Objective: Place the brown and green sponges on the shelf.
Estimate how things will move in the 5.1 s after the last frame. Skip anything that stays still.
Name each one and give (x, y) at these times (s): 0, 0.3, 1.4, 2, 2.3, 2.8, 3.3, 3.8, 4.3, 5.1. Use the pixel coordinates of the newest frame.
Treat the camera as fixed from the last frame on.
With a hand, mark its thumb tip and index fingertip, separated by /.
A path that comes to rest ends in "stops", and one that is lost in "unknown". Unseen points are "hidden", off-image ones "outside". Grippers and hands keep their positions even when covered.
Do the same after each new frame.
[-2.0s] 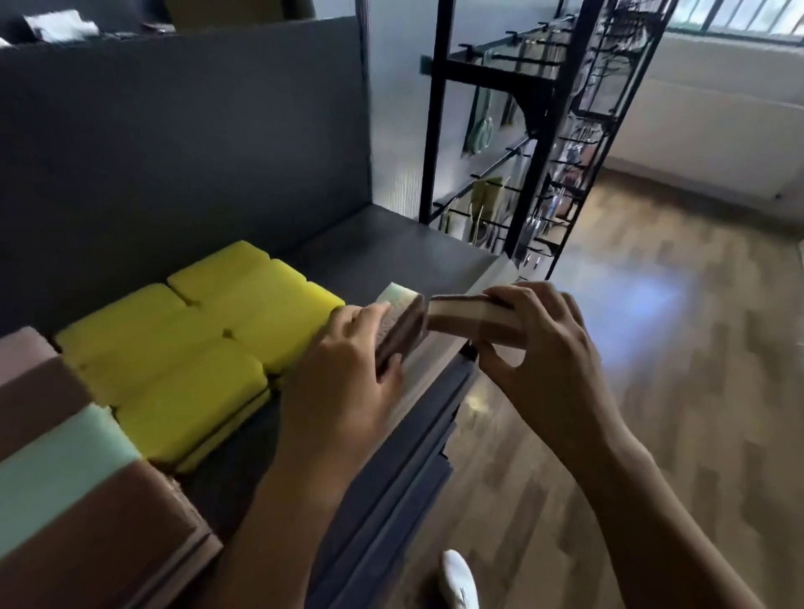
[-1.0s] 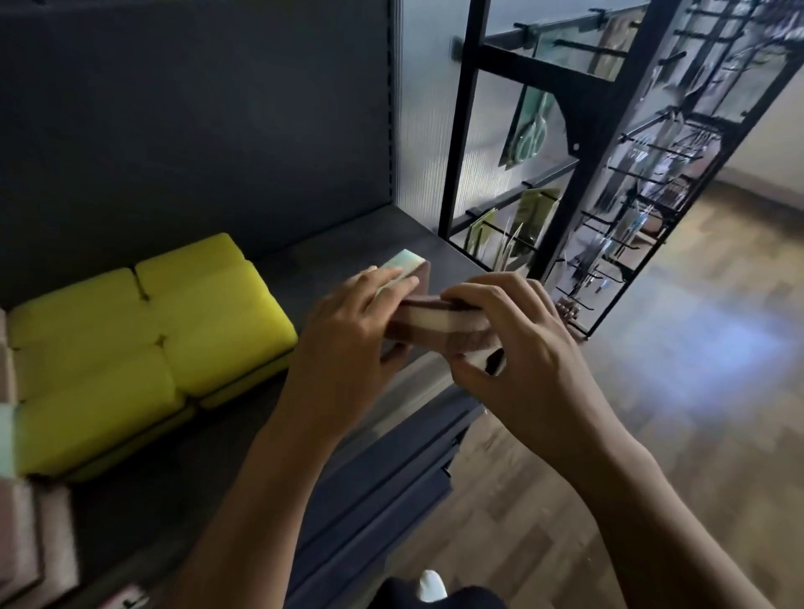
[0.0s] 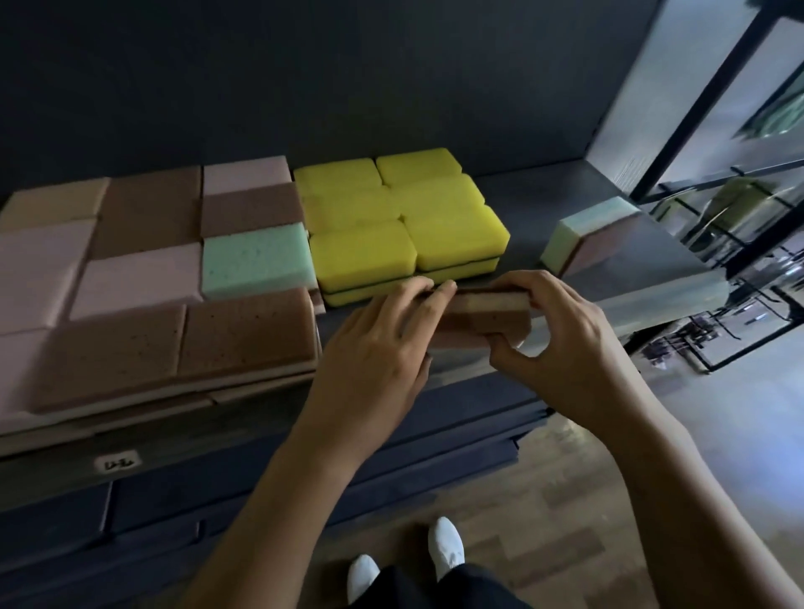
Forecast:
brown layered sponge: (477, 318) (481, 308) (416, 298) (381, 323) (377, 322) (374, 320) (382, 311) stops
left hand: (423, 354)/(442, 282) (441, 357)/(446, 270) (384, 357)/(336, 255) (306, 400)/(281, 311) (273, 388)/(281, 305) (279, 378)/(284, 293) (202, 400)/(181, 308) (165, 401)/(170, 315) (202, 396)/(183, 308) (251, 383)/(254, 300)
right hand: (490, 341)/(490, 287) (501, 326)/(505, 275) (434, 329)/(415, 271) (402, 342)/(378, 302) (385, 353)/(364, 311) (370, 359)/(360, 313) (264, 380)/(246, 315) (269, 362)/(239, 316) (270, 368)/(263, 297) (320, 353)/(309, 290)

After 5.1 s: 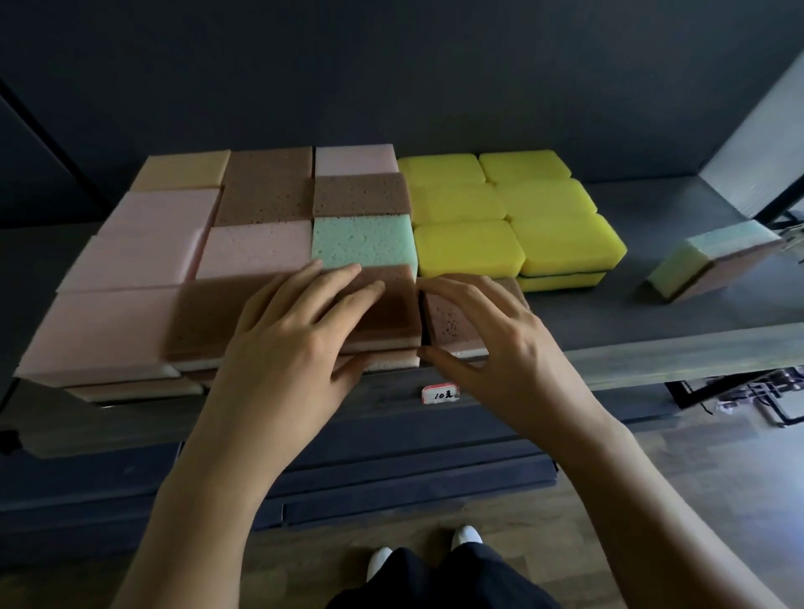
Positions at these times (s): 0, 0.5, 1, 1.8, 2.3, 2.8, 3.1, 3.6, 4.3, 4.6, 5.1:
green sponge with brown backing: (716, 260) (716, 260) (716, 260) (720, 272) (707, 300) (650, 301) (607, 304) (576, 304) (569, 309) (572, 307) (576, 308)
left hand: (355, 365)/(370, 284) (570, 319)/(577, 267) (726, 285)/(727, 231) (717, 290)/(745, 230) (718, 341)/(721, 277) (667, 338)/(641, 277) (593, 354)/(572, 272) (519, 345)/(512, 299) (511, 350)/(519, 304) (531, 357)/(533, 298) (379, 434)/(352, 383)
right hand: (427, 346)/(425, 281) (610, 313)/(614, 266) (763, 281)/(776, 233) (762, 292)/(770, 242) (741, 325)/(774, 298) (671, 334)/(663, 277) (628, 334)/(614, 286) (587, 333)/(584, 294) (573, 336)/(566, 303) (573, 343)/(568, 297) (414, 398)/(395, 356)

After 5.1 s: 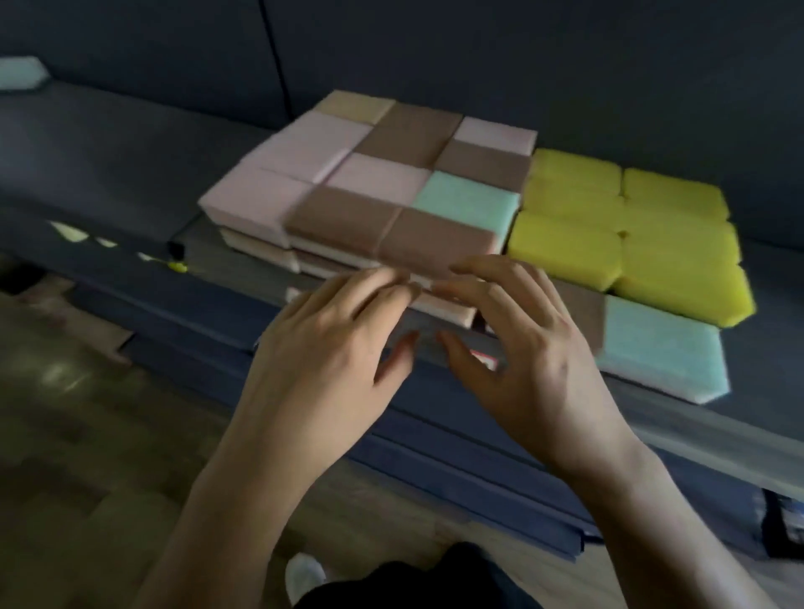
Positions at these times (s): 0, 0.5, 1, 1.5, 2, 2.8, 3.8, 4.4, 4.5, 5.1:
green sponge with brown backing: (20, 73) (20, 73) (20, 73) (20, 73) (11, 79) (42, 127) outside (577, 607) outside outside
brown layered sponge: hidden outside outside outside outside (2, 108) (193, 447) (520, 433) (584, 435) outside
left hand: (407, 341)/(405, 294) outside outside outside outside outside (124, 480)/(190, 429) (478, 462)/(542, 409) (549, 464)/(610, 410) outside
right hand: (448, 329)/(448, 288) outside outside outside outside outside/(12, 89) (111, 585)/outside (499, 558)/(625, 604) (576, 574)/outside outside

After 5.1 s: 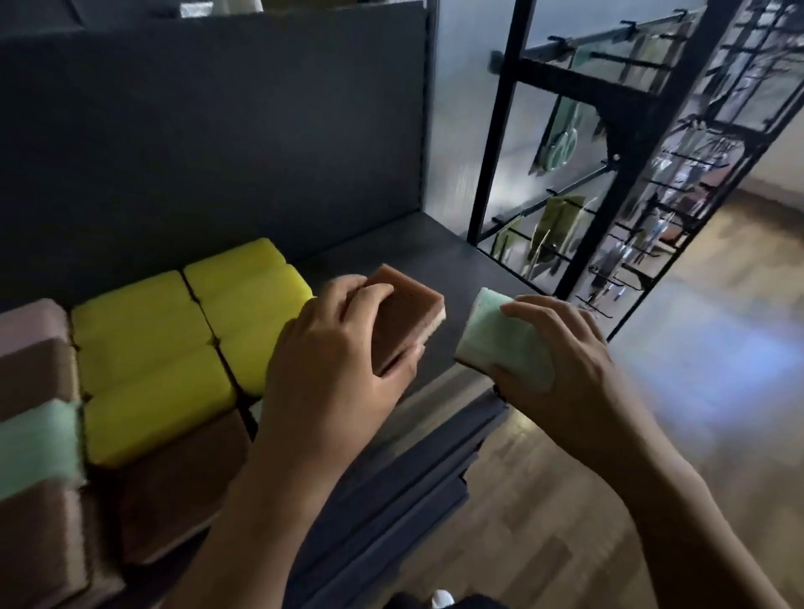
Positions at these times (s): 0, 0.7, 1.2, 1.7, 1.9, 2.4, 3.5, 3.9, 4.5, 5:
green sponge with brown backing: (506, 339) (327, 348) (284, 420) (239, 443) (242, 435) (216, 463) (196, 462) (190, 455) (201, 450) (196, 447)
brown layered sponge: (400, 316) (227, 346) (207, 351) stops
left hand: (420, 345)/(387, 289) (237, 371)/(197, 323) (168, 488)/(115, 414) (178, 542)/(125, 436) (193, 524)/(143, 419) (137, 573)/(86, 452) outside/(28, 509) outside/(27, 507) outside/(33, 508) outside/(32, 510)
right hand: (489, 374)/(506, 312) (310, 391)/(310, 316) (268, 481)/(253, 395) (230, 504)/(200, 418) (233, 497)/(197, 409) (221, 514)/(179, 446) (186, 525)/(144, 464) (169, 519)/(133, 467) (193, 520)/(145, 459) (190, 523)/(133, 462)

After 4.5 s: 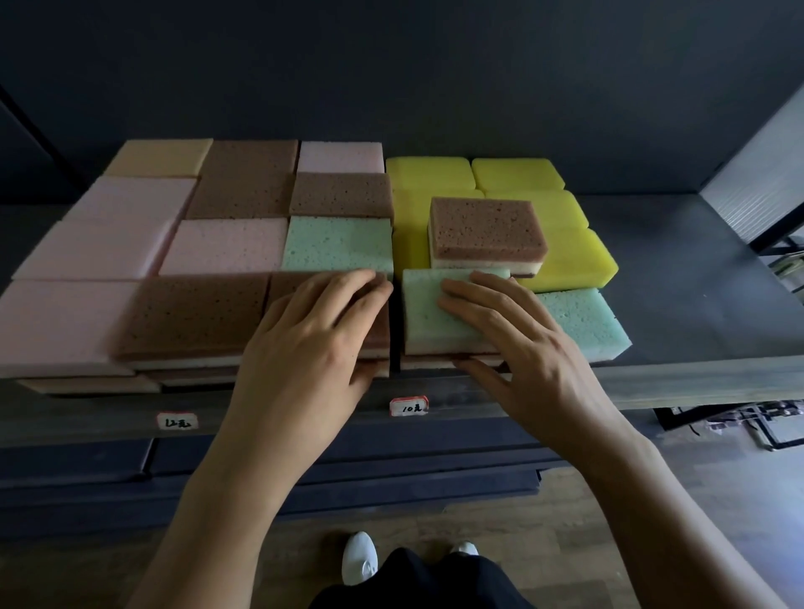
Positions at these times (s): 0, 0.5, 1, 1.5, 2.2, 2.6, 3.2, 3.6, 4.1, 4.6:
green sponge with brown backing: (455, 311) (450, 308) (448, 313) (488, 307) stops
brown layered sponge: (487, 234) (487, 234) (487, 234) (479, 234) (472, 239) (537, 245) (577, 306) (565, 309) (556, 311) (552, 307)
left hand: (362, 375)/(379, 285) (358, 377)/(377, 287) (371, 378)/(382, 287) (441, 338)/(423, 264) (482, 278)/(459, 213) (520, 291)/(502, 224) (548, 325)/(511, 272) (495, 371)/(494, 283) (497, 356)/(495, 277) (492, 357)/(493, 279)
right hand: (455, 357)/(450, 293) (449, 359)/(442, 290) (446, 367)/(439, 294) (512, 271)/(517, 225) (508, 270)/(504, 206) (579, 276)/(583, 209) (625, 334)/(613, 274) (604, 348)/(607, 279) (576, 358)/(591, 283) (548, 361)/(577, 283)

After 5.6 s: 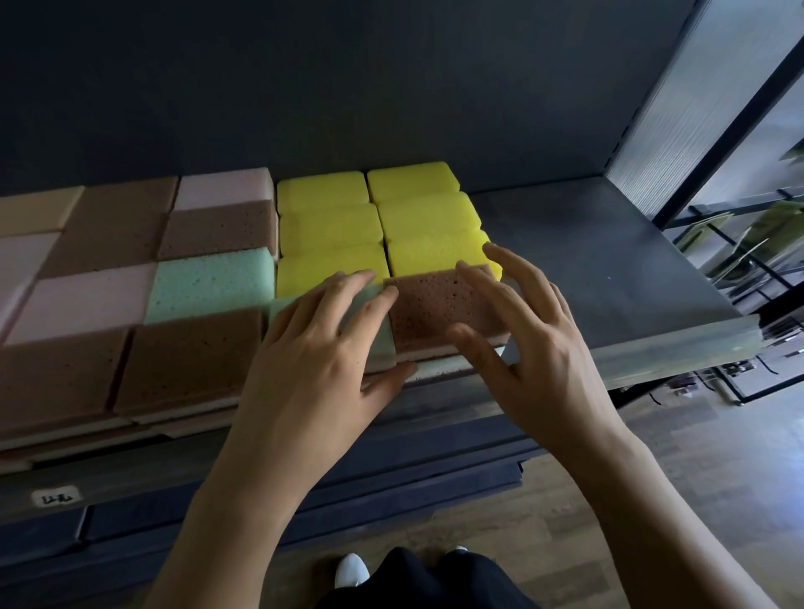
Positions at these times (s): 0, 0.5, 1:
left hand: (403, 370)/(382, 294) (414, 363)/(398, 298) (416, 362)/(400, 300)
right hand: (454, 327)/(464, 265) (461, 311)/(474, 252) (457, 290)/(456, 242)

